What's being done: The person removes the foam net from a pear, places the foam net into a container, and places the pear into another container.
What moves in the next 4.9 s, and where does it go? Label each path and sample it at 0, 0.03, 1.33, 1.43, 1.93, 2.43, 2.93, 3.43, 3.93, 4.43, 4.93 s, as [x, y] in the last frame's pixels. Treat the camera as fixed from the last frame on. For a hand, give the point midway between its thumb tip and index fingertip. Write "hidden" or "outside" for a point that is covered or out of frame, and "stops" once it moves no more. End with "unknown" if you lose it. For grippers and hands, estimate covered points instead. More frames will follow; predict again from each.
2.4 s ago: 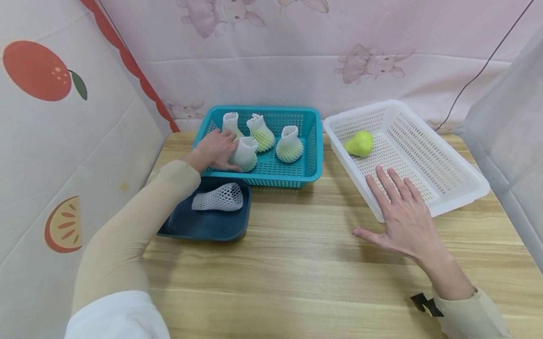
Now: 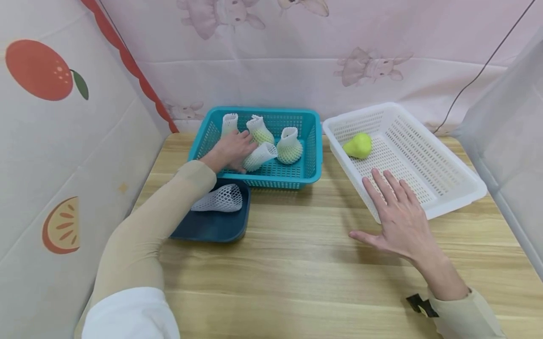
green pear: [254, 160] [254, 160] [252, 156] [252, 156] [249, 155] [249, 153] [254, 163] [266, 180] [284, 203] [293, 221] [298, 238]
white foam net: [260, 156] [260, 156] [257, 150] [256, 149] [252, 149] [251, 147] [254, 157] [266, 174] [284, 197] [294, 215] [300, 233]
left hand: [246, 160] [246, 160] [245, 155] [245, 154] [242, 154] [241, 153] [245, 163] [259, 181] [274, 204] [284, 222] [291, 237]

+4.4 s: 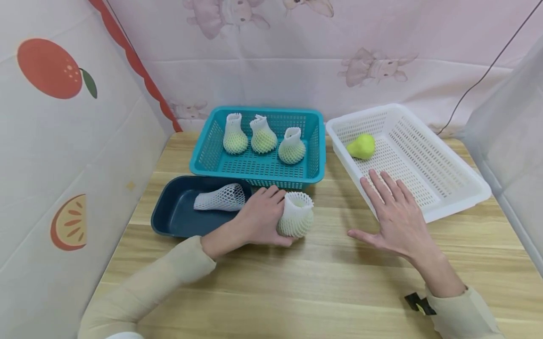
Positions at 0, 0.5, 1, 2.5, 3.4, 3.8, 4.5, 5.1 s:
green pear: [295, 220] [300, 237] [303, 245] [306, 237] [314, 229] [316, 229] [319, 230] [323, 228]
white foam net: [296, 215] [302, 233] [305, 241] [303, 234] [309, 228] [311, 229] stops
left hand: [286, 221] [294, 237] [295, 246] [301, 237] [306, 227] [308, 228] [311, 229] [307, 234]
right hand: [352, 205] [352, 206] [351, 207] [339, 219] [325, 228] [321, 228] [314, 229] [323, 229]

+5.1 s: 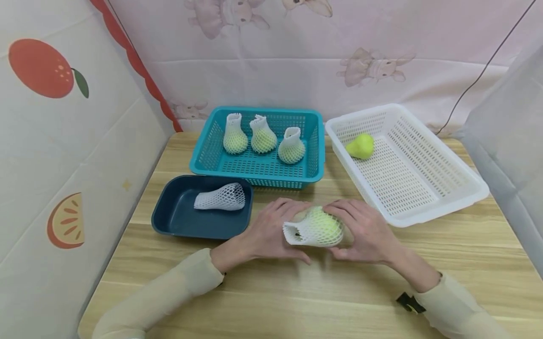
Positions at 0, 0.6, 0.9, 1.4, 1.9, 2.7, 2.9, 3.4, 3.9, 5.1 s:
white foam net: [314, 228] [314, 228] [315, 229] [314, 228] [312, 230] [308, 230] [308, 230] [307, 231] [309, 232] [300, 225]
left hand: [306, 233] [309, 232] [314, 228] [313, 228] [311, 227] [307, 227] [305, 227] [305, 228] [306, 229] [295, 223]

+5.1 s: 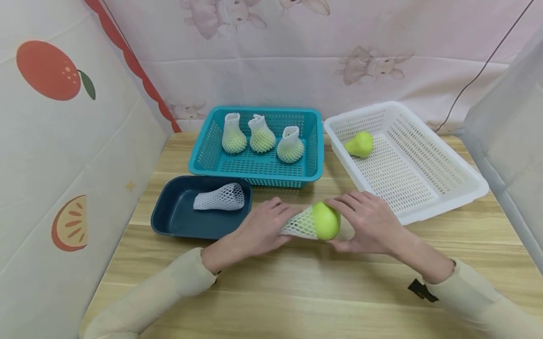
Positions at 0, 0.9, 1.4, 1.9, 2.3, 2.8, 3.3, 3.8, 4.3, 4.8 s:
green pear: [322, 221] [349, 204] [366, 194] [382, 184] [386, 175] [394, 165] [397, 156] [391, 160] [386, 161] [382, 163]
white foam net: [300, 224] [241, 213] [217, 218] [218, 219] [224, 222] [194, 227] stops
left hand: [294, 223] [236, 213] [208, 217] [207, 216] [227, 212] [254, 213] unknown
right hand: [325, 222] [351, 204] [368, 194] [385, 184] [391, 176] [396, 165] [399, 159] [391, 162] [384, 162] [382, 163]

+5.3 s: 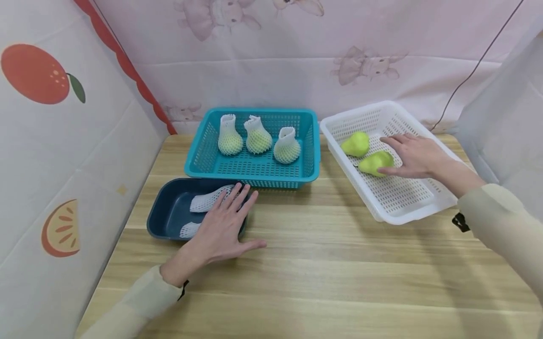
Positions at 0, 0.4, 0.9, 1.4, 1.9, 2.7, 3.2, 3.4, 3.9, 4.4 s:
left hand: [257, 216] [257, 211] [259, 209] [263, 206] [264, 188] [272, 156] [280, 146] [282, 146] [286, 150] [290, 152]
right hand: [376, 155] [372, 154] [362, 181] [353, 199] [350, 203] [346, 209] stops

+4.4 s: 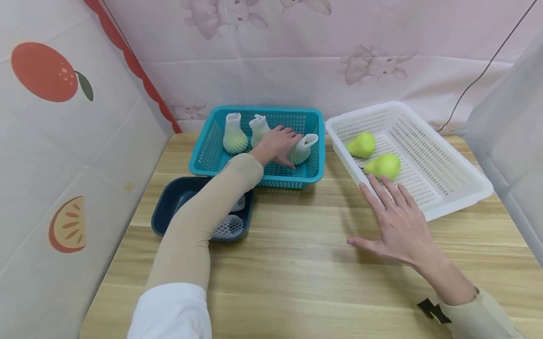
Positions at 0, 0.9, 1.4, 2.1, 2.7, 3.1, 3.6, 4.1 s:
green pear: [299, 153] [298, 158] [297, 144] [305, 161] [314, 186] [315, 195] [319, 207] [321, 207]
white foam net: [302, 149] [303, 153] [300, 138] [305, 155] [311, 182] [311, 192] [315, 204] [315, 205]
left hand: [295, 152] [293, 155] [293, 143] [296, 161] [305, 187] [307, 197] [310, 208] [311, 209]
right hand: [350, 212] [351, 211] [352, 205] [351, 196] [343, 190] [335, 191] [326, 200] [321, 205]

